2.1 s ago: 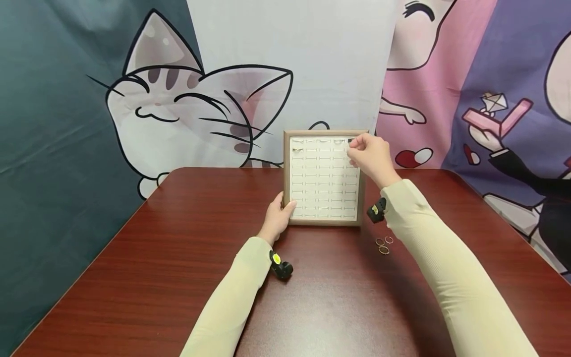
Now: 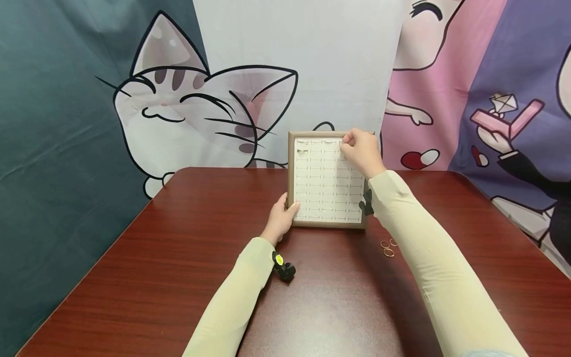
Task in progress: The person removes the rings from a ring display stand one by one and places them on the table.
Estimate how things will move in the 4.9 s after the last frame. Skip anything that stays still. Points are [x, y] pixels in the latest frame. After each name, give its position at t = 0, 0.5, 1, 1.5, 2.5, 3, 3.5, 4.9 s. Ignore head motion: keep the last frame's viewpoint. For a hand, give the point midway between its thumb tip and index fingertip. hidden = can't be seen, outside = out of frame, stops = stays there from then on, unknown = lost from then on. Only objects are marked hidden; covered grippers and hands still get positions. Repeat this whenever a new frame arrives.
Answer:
silver ring: hidden [342, 144] [343, 144] [353, 148] [369, 192] [383, 214] [392, 240] [398, 250]
right hand: [346, 145] [347, 145] [350, 145] [358, 153] [375, 196] [389, 219] [399, 243] [405, 257]

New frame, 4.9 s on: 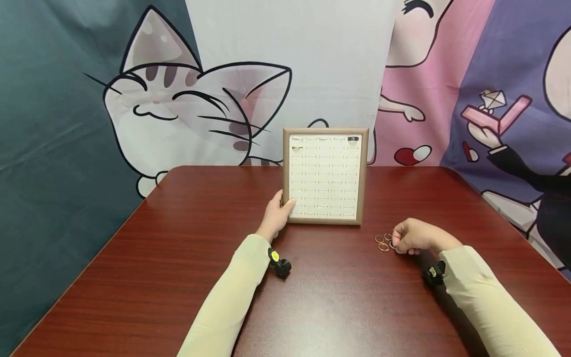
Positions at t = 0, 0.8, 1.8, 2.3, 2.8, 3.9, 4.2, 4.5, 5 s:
right hand: [400, 251] [388, 219] [364, 149] [358, 137] stops

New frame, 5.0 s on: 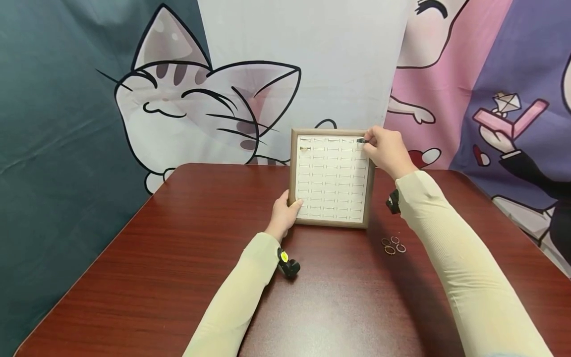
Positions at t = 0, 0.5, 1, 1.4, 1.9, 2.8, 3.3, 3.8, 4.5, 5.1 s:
wide black ring: [360, 141] [362, 140] [371, 138] [376, 171] [386, 233] [394, 262] stops
right hand: [369, 143] [371, 142] [376, 145] [383, 178] [394, 239] [403, 268] [397, 251] [372, 211] [331, 169] [317, 160]

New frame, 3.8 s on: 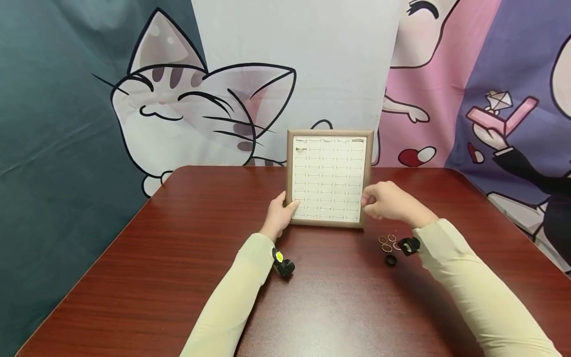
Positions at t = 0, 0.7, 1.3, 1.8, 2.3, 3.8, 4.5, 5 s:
gold ring: [301, 150] [301, 150] [301, 150] [301, 150] [299, 151] [299, 150] [305, 151] [317, 162]
right hand: [367, 210] [326, 169] [313, 160] [306, 155] [302, 149] [303, 150] [310, 154] [323, 166]

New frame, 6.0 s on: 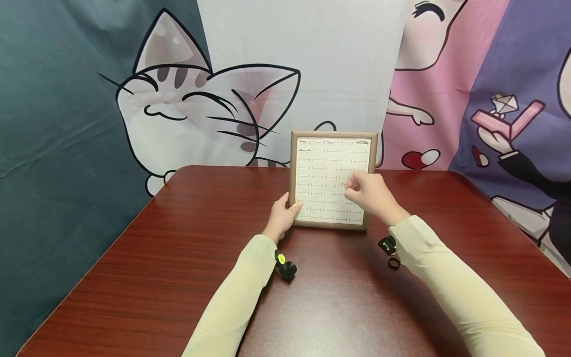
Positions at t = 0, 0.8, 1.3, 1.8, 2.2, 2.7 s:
gold ring: [344, 185] [365, 211] [379, 227] [394, 247] [402, 256] [406, 260]
right hand: [350, 190] [373, 216] [389, 232] [402, 249] [411, 260] [414, 265]

